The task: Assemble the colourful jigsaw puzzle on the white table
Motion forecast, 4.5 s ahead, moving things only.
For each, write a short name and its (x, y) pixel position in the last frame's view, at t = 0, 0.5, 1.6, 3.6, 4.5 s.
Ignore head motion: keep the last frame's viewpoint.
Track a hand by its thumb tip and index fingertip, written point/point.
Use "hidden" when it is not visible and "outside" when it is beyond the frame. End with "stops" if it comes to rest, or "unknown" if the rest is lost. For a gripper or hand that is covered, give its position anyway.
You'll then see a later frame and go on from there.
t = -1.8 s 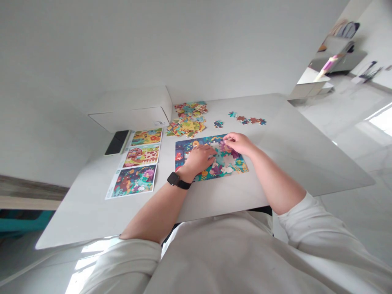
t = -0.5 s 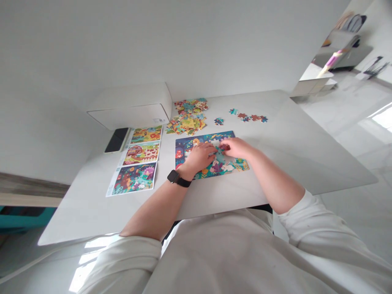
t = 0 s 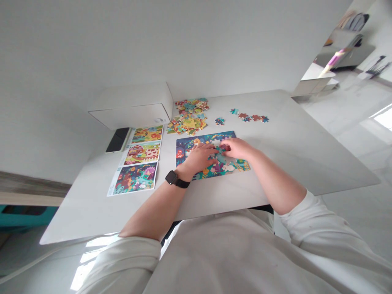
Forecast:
brown jigsaw piece with orange marks: (243, 115) (243, 115) (243, 115) (242, 116) (201, 146)
left hand: (216, 160)/(219, 154) (216, 162)/(218, 154) (216, 162)/(215, 149) (214, 160)/(214, 149) (202, 140)/(201, 142)
right hand: (223, 154)/(219, 148) (224, 154)/(220, 148) (229, 147)/(228, 140) (243, 120)/(243, 115) (205, 144)/(206, 141)

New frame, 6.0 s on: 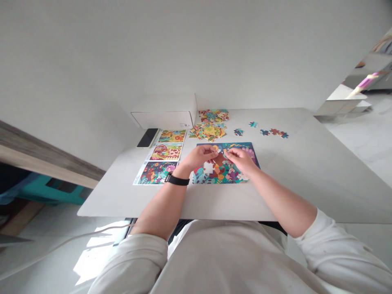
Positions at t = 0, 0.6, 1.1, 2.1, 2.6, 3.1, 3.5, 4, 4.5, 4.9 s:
brown jigsaw piece with orange marks: (220, 158) (218, 154) (218, 155) (215, 147) (214, 156) (223, 151) (211, 157) (209, 159) (210, 162) (207, 167)
left hand: (220, 154)/(216, 156) (215, 144)/(212, 152) (216, 148)/(212, 155) (213, 145)/(212, 147) (216, 152)/(214, 147) (200, 141)/(201, 140) (199, 151)/(201, 148) (200, 158)/(202, 155) (199, 166)/(202, 156) (199, 166)/(203, 156)
right hand: (224, 153)/(227, 158) (224, 154)/(227, 159) (223, 155)/(227, 159) (221, 159)/(220, 158) (220, 165)/(216, 153) (228, 156)/(223, 151) (217, 160)/(211, 157) (213, 163)/(210, 162) (216, 165)/(212, 164) (213, 171)/(208, 169)

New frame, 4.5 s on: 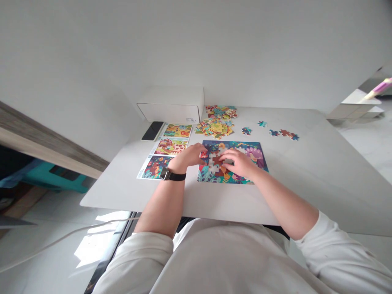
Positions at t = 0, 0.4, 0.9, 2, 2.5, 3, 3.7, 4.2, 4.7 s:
reddish-brown jigsaw piece: (284, 132) (284, 132) (284, 132) (284, 132) (284, 132) (284, 132) (283, 133) (273, 131) (252, 128)
left hand: (204, 163)/(208, 153) (204, 164)/(208, 153) (210, 165)/(208, 154) (214, 169)/(210, 154) (210, 161)/(209, 151) (208, 154)/(208, 147) (213, 149)/(213, 141) (214, 150)/(215, 142) (220, 148)/(220, 143)
right hand: (223, 164)/(218, 162) (218, 170)/(214, 168) (218, 172)/(214, 169) (224, 168)/(217, 171) (226, 167)/(218, 170) (233, 154)/(226, 154) (282, 136)/(287, 132) (271, 134)/(272, 132) (254, 135)/(255, 123)

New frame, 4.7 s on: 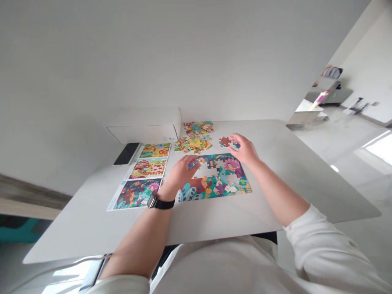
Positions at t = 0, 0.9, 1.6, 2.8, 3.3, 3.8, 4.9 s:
reddish-brown jigsaw piece: (225, 142) (207, 164) (208, 164) (200, 164) (199, 168) (204, 165) (202, 164)
left hand: (199, 164)/(199, 158) (207, 164)/(203, 167) (207, 163)/(203, 167) (197, 162)/(194, 158) (199, 166)/(195, 160) (201, 162)/(197, 163) (199, 160)/(197, 161)
right hand: (229, 147)/(228, 137) (211, 168)/(210, 161) (211, 166)/(213, 163) (209, 167)/(210, 158) (205, 165)/(202, 162) (206, 165)/(210, 163) (206, 167)/(208, 165)

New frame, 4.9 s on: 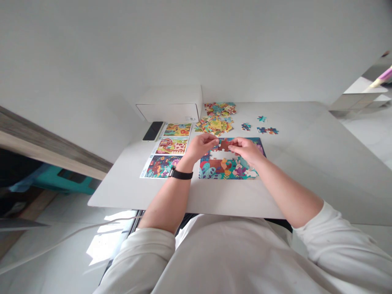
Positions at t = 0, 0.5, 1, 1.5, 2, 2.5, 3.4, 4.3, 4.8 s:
reddish-brown jigsaw piece: (224, 144) (219, 147) (216, 150) (215, 154) stops
left hand: (220, 141)/(218, 142) (217, 144)/(215, 147) (213, 146)/(212, 150) (205, 149)/(205, 145) (209, 156)/(207, 146) stops
right hand: (226, 148)/(229, 147) (225, 153)/(223, 144) (221, 155)/(217, 150) (219, 158)/(215, 157) (218, 158)/(212, 156) (220, 159)/(216, 158) stops

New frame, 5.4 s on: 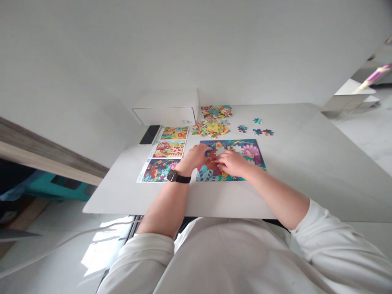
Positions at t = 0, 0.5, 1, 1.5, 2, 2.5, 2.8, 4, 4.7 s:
blue and orange jigsaw piece: (268, 132) (268, 132) (268, 132) (268, 132) (270, 134) (269, 133) (244, 140) (227, 149) (225, 154)
left hand: (208, 158)/(211, 151) (210, 158)/(211, 150) (210, 157)/(210, 150) (207, 147)/(210, 143) (209, 145)/(211, 141) (212, 145)/(215, 140) (224, 145)/(222, 147) (219, 151)/(219, 144) (218, 156)/(220, 150)
right hand: (217, 166)/(213, 165) (218, 166)/(214, 165) (223, 157)/(219, 155) (275, 132)/(271, 128) (268, 137)/(267, 131) (267, 132)/(267, 126) (241, 143)/(237, 137) (232, 153)/(228, 149) (228, 157)/(225, 153)

